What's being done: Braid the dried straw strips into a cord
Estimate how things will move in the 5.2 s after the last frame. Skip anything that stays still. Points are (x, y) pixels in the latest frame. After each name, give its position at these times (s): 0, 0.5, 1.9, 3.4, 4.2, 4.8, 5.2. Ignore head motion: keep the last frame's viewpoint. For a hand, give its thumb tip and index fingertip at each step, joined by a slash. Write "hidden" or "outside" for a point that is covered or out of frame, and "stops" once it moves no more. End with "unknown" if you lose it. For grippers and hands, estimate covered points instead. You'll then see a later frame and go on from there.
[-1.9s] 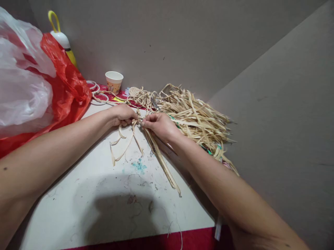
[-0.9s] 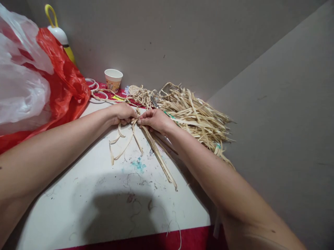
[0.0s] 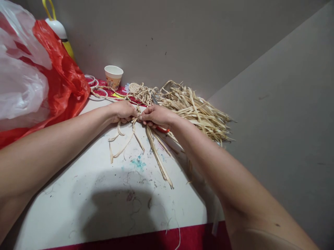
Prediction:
partly braided bunch of straw strips: (138, 122) (139, 121) (153, 137) (141, 123) stops
left hand: (140, 118)/(136, 117) (141, 119)/(137, 118) (148, 140)/(148, 139) (141, 116)/(139, 118) (140, 119)/(136, 119) (142, 119)/(138, 121) (142, 118)/(139, 122)
right hand: (137, 120)/(143, 121) (138, 118)/(144, 121) (138, 116)/(147, 118) (141, 115)/(142, 120) (140, 119)/(140, 119) (142, 118)/(143, 119) (142, 114)/(145, 117)

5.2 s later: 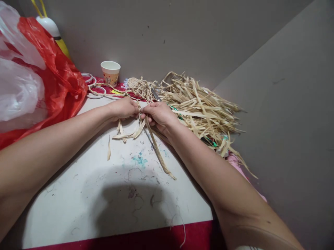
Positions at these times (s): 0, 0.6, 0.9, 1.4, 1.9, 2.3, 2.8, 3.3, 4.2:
left hand: (142, 113)/(138, 118) (142, 112)/(138, 111) (139, 111)/(134, 108) (143, 111)/(136, 111) (142, 111)/(135, 113) (142, 113)/(137, 114) (137, 113)/(135, 115) (140, 114)/(141, 117) (142, 113)/(142, 110)
right hand: (141, 110)/(144, 113) (140, 112)/(140, 115) (137, 110)/(137, 116) (140, 113)/(142, 113) (140, 113)/(146, 115) (138, 113)/(143, 117) (138, 112)/(141, 116) (139, 111)/(144, 113) (139, 109)/(146, 110)

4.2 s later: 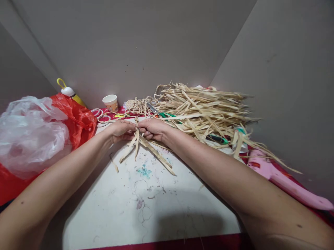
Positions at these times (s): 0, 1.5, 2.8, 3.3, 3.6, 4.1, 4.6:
left hand: (138, 131)/(137, 128) (110, 128)/(114, 128) (131, 129)/(129, 133) (134, 131)/(129, 132) (133, 130)/(133, 133) (133, 132)/(132, 135) (133, 132)/(131, 136)

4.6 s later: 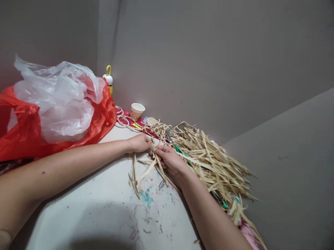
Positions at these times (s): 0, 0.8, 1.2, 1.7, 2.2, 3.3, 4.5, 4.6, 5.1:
partly braided bunch of straw strips: (153, 153) (152, 156) (151, 159) (148, 157) (152, 154) (151, 154) (151, 157) (152, 157) (154, 161)
left hand: (154, 148)/(151, 152) (152, 149)/(150, 150) (152, 150)/(152, 151) (154, 149)/(153, 149) (155, 147)/(154, 149) (155, 145)/(154, 148) (155, 149)/(155, 153) (155, 150)/(157, 154) (157, 155)/(159, 159)
right hand: (151, 149)/(153, 154) (157, 154)/(161, 159) (151, 156)/(156, 161) (149, 163)/(154, 170) (153, 147)/(153, 152) (153, 146)/(155, 153) (154, 148)/(155, 151) (154, 148)/(157, 152) (154, 146)/(162, 155)

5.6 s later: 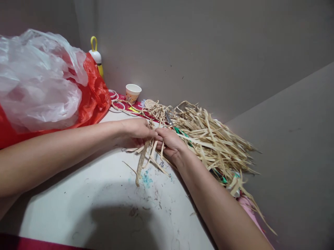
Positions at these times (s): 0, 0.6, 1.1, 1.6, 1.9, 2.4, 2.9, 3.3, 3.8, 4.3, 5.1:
partly braided bunch of straw strips: (152, 144) (154, 141) (153, 142) (152, 142) (152, 141) (149, 143) (149, 137) (150, 138) (149, 138) (151, 138) (155, 140)
left hand: (158, 136)/(153, 141) (153, 133)/(153, 133) (151, 134)/(149, 138) (151, 133)/(150, 136) (151, 134)/(148, 135) (152, 133)/(149, 136) (151, 134)/(148, 133) (153, 133)/(151, 135) (153, 135)/(151, 136) (150, 131)/(147, 134) (143, 167)/(147, 169)
right hand: (151, 132)/(157, 135) (152, 132)/(154, 135) (149, 135)/(151, 140) (150, 135)/(156, 141) (156, 135)/(158, 142) (147, 140)/(148, 147) (162, 122)/(161, 134) (151, 138)/(151, 136) (150, 131)/(154, 137) (151, 134)/(155, 137) (152, 135)/(151, 136)

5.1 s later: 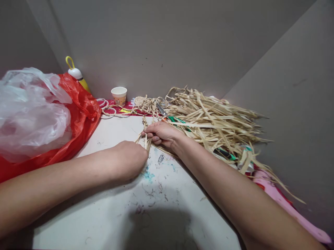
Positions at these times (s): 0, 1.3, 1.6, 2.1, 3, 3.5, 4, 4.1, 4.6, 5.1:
partly braided bunch of straw strips: (146, 138) (147, 139) (146, 137) (145, 136) (138, 135) stops
left hand: (139, 166)/(140, 167) (145, 133)/(143, 137) (145, 133)/(141, 134) (146, 132)/(143, 135) (144, 130)/(141, 132) (147, 130)/(143, 133) stops
right hand: (144, 133)/(143, 134) (145, 135)/(148, 138) (145, 135)/(150, 138) (147, 132)/(150, 136) (139, 146)/(155, 154) (168, 57)/(166, 72) (252, 127)/(250, 131) (245, 128)/(242, 130) (221, 109)/(216, 110) (242, 118)/(226, 114)

